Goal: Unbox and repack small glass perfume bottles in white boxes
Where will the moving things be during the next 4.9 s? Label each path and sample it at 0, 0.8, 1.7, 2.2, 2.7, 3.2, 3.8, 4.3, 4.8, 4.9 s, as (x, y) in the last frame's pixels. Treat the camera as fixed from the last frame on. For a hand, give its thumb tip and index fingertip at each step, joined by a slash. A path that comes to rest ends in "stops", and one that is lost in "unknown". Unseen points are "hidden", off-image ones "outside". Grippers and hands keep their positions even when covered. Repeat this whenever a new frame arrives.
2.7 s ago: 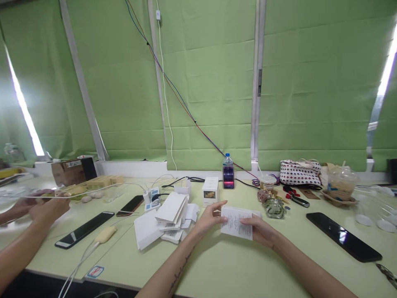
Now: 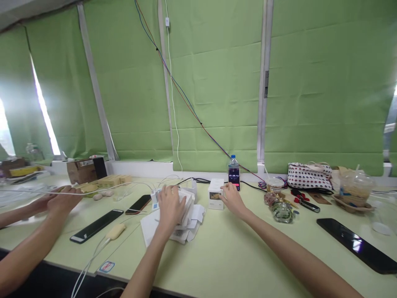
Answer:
white perfume box with amber picture: (216, 196) (238, 219) (232, 207) (235, 211) (236, 221) (239, 213) (245, 218) (241, 216) (232, 214) (231, 215)
gold bottle cap: hidden hidden hidden hidden (267, 223) (277, 221) (265, 229) (264, 236) (264, 236) (265, 231)
left hand: (184, 197)/(180, 188) (236, 237)/(246, 210) (234, 219)/(233, 198) (239, 225)/(237, 201) (241, 242)/(237, 216) (239, 232)/(240, 204) (240, 228)/(248, 209) (243, 238)/(243, 208) (237, 228)/(231, 206) (235, 229)/(230, 208)
right hand: (224, 196)/(221, 191) (244, 216)/(243, 217) (247, 218)/(240, 209) (243, 217)/(241, 213) (265, 226)/(262, 225) (280, 226)/(273, 221) (265, 226)/(259, 220) (253, 219)/(249, 221) (259, 216)/(255, 217) (262, 220)/(259, 222)

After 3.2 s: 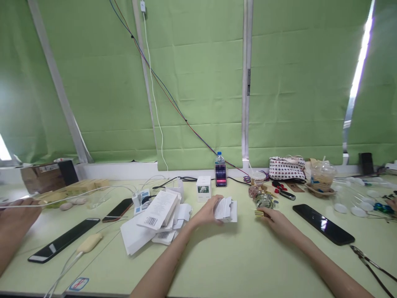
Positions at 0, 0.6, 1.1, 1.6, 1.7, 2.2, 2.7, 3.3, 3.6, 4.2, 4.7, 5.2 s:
white perfume box with amber picture: (223, 210) (228, 215) (225, 213) (217, 212) (216, 213) (216, 208) (216, 207) (216, 207) (217, 207) (217, 207) (217, 207) (220, 204)
gold bottle cap: (259, 214) (248, 223) (247, 229) (247, 229) (248, 225) (247, 231) hidden hidden hidden (253, 227) hidden hidden
left hand: (224, 228)/(225, 201) (226, 225)/(233, 205) (229, 234)/(228, 205) (222, 224)/(217, 203) (221, 226)/(216, 206) (222, 216)/(217, 198) (222, 208)/(214, 196) (223, 207)/(214, 195) (222, 207)/(214, 195) (223, 207)/(214, 195) (223, 208)/(214, 194) (223, 216)/(218, 195)
right hand: (262, 217)/(256, 214) (249, 219)/(243, 215) (238, 214)/(234, 216) (243, 210)/(239, 211) (246, 214)/(243, 216) (255, 228)/(250, 227) (245, 233)/(243, 238) (250, 226)/(251, 234) (251, 225)/(247, 230) (254, 218)/(248, 218) (253, 224)/(247, 224) (275, 209)/(272, 206)

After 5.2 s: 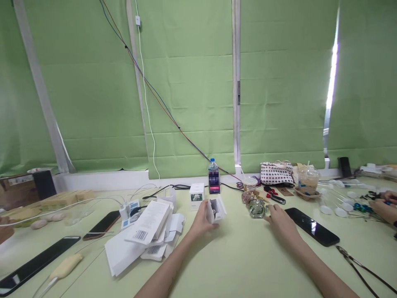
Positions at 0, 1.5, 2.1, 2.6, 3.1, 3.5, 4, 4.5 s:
white perfume box with amber picture: (215, 212) (209, 210) (200, 196) (197, 201) (204, 201) (211, 200) (225, 193) (244, 199)
white cardboard insert: hidden (229, 211) (233, 212) (229, 202) (229, 206) stops
round amber-patterned glass perfume bottle: hidden hidden (243, 208) (223, 228) (215, 239) stops
left hand: (218, 225)/(212, 203) (203, 219)/(210, 200) (206, 206)/(197, 193) (189, 190)/(199, 194) (201, 196)/(205, 196) (212, 197)/(213, 197) (226, 191)/(221, 186) (228, 212)/(227, 191)
right hand: (267, 215)/(265, 212) (241, 206)/(237, 208) (242, 198)/(242, 201) (228, 213)/(226, 216) (220, 219)/(217, 211) (226, 210)/(226, 206) (236, 197)/(241, 189) (247, 199)/(246, 189)

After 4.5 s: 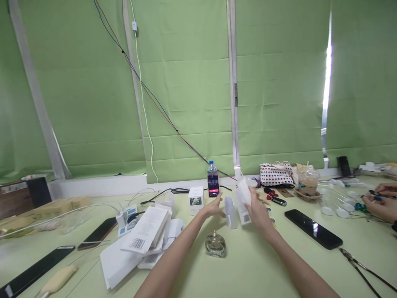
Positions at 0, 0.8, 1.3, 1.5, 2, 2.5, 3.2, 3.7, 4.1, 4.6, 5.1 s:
white perfume box with amber picture: (244, 203) (226, 205) (192, 209) (181, 219) (184, 242) (185, 235) (185, 235) (185, 239) stops
white perfume box with dark green picture: (196, 200) (196, 200) (196, 200) (196, 200) (196, 200) (196, 200) (196, 200) (197, 198) (196, 202) (196, 202) (208, 196)
white cardboard insert: (231, 213) (217, 197) (223, 199) (203, 218) (204, 239) hidden hidden (204, 239) stops
round amber-patterned glass perfume bottle: (216, 245) (216, 245) (216, 245) (216, 245) (230, 242) (260, 229) (260, 227) (258, 222) (259, 217) (261, 218) (262, 219)
left hand: (228, 216)/(226, 195) (223, 196)/(227, 199) (211, 198)/(205, 185) (190, 209)/(186, 192) (190, 233)/(196, 228) (213, 229)/(217, 225) (211, 240)/(205, 230) (200, 204)/(198, 195) (192, 209)/(190, 194) (195, 207)/(193, 195) (207, 203)/(206, 196)
right hand: (247, 202)/(246, 192) (240, 202)/(239, 194) (238, 204)/(241, 194) (232, 212)/(231, 204) (238, 244)/(235, 239) (262, 232)/(259, 216) (260, 217)/(261, 220) (263, 212)/(257, 217) (264, 211)/(258, 213) (244, 216)/(237, 213) (231, 212)/(228, 200)

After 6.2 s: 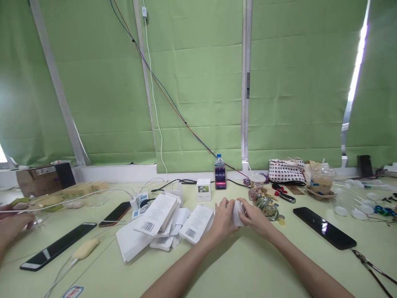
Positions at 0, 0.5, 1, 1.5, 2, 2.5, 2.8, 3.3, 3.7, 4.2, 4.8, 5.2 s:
white perfume box with dark green picture: (235, 213) (234, 209) (234, 211) (241, 218) (231, 201) (223, 196) (224, 195) (224, 196) (223, 197) (226, 198) (214, 191) (222, 196)
left hand: (238, 226)/(237, 206) (237, 222)/(232, 204) (237, 220)/(234, 202) (235, 228)/(244, 207) (230, 208)/(236, 192) (218, 190)/(228, 196) (219, 191)/(226, 195) (218, 192)/(224, 195) (216, 192)/(226, 197) (223, 195)/(225, 198) (208, 186)/(215, 190) (217, 191)/(222, 194)
right hand: (239, 211)/(235, 199) (242, 205)/(241, 207) (241, 206)/(237, 209) (255, 223)/(250, 224) (263, 233)/(262, 233) (234, 206)/(234, 197) (237, 205)/(237, 198) (238, 208)/(235, 211) (241, 207)/(234, 203) (242, 211)/(239, 213) (241, 205)/(234, 204) (237, 205)/(233, 206)

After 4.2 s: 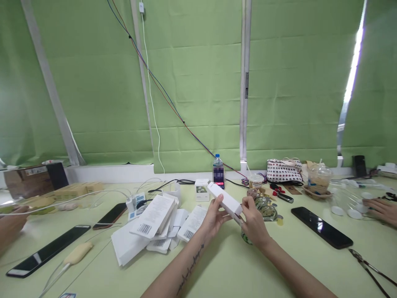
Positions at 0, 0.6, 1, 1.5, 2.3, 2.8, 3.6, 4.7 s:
white perfume box with amber picture: (192, 224) (192, 224) (192, 224) (192, 224) (192, 224) (196, 235) (191, 257) (190, 250)
white perfume box with dark green picture: (225, 199) (213, 192) (221, 198) (205, 193) (211, 221) (224, 224) (196, 219) (196, 215)
white cardboard insert: hidden hidden hidden (231, 216) (212, 199) (227, 204) (202, 208) (194, 204)
left hand: (222, 196)/(224, 199) (207, 187)/(214, 191) (216, 192)/(221, 195) (204, 188)/(195, 184) (214, 197)/(210, 187) (212, 213)/(203, 205) (207, 275)/(199, 241) (254, 253)/(258, 230)
right hand: (242, 213)/(239, 215) (241, 207)/(234, 205) (236, 207)/(232, 207) (242, 203)/(237, 194) (220, 199)/(226, 200) (233, 203)/(239, 189) (207, 211)/(207, 209) (267, 240)/(263, 243)

